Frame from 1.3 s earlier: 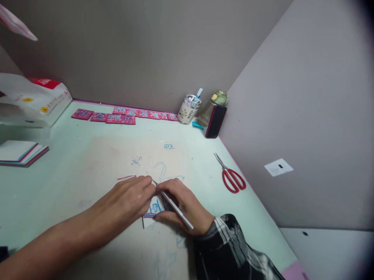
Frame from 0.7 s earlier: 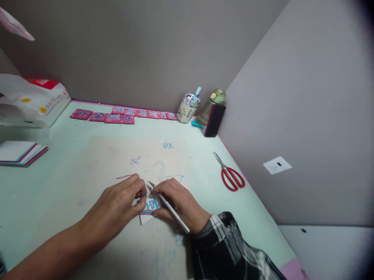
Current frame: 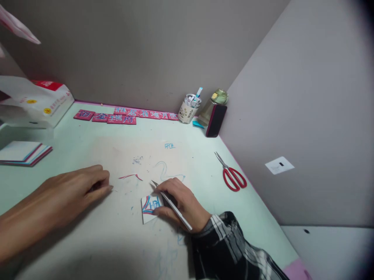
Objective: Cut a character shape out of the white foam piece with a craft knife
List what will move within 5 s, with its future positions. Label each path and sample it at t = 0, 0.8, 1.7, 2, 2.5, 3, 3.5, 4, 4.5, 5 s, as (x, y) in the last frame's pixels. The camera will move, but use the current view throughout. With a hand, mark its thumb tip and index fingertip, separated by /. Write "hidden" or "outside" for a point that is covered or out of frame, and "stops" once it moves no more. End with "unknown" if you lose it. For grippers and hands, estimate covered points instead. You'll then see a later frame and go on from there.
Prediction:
silver craft knife: (172, 205) (183, 204) (181, 209) (181, 208) (180, 209) (180, 210) (180, 211) (180, 213) (179, 220) (176, 250)
left hand: (108, 184)/(103, 190) (148, 217)/(145, 201) (148, 215)/(143, 203) (148, 214)/(142, 204) (149, 214)/(143, 203) (149, 213)/(143, 204) (149, 213)/(142, 205) (149, 213)/(143, 203) (146, 211)/(144, 202) (143, 209)/(145, 200)
right hand: (152, 213)/(155, 195) (161, 200)/(164, 199) (159, 199)/(164, 202) (158, 200)/(165, 203) (158, 201)/(164, 204) (157, 203)/(163, 205) (157, 204)/(164, 207) (157, 206)/(164, 209) (157, 206)/(163, 212) (152, 216)/(154, 227)

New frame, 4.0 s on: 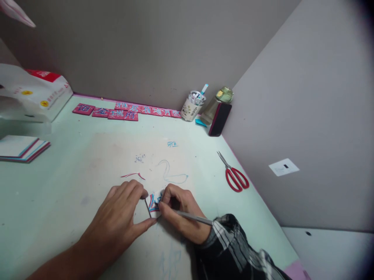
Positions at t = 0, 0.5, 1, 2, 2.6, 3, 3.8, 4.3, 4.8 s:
silver craft knife: (184, 215) (184, 221) (182, 253) (186, 210) (185, 208) (185, 209) (190, 204) (190, 203) (199, 185)
left hand: (152, 213)/(145, 203) (148, 211)/(146, 202) (145, 209)/(148, 200) (149, 211)/(147, 200) (148, 211)/(147, 200) (149, 211)/(147, 200) (155, 194)/(151, 200) stops
right hand: (161, 207)/(168, 210) (160, 207)/(166, 213) (156, 218)/(158, 228) (163, 203)/(170, 207) (162, 202)/(169, 206) (162, 202)/(170, 206) (168, 194)/(175, 199) (168, 194)/(175, 200) (189, 172)/(191, 183)

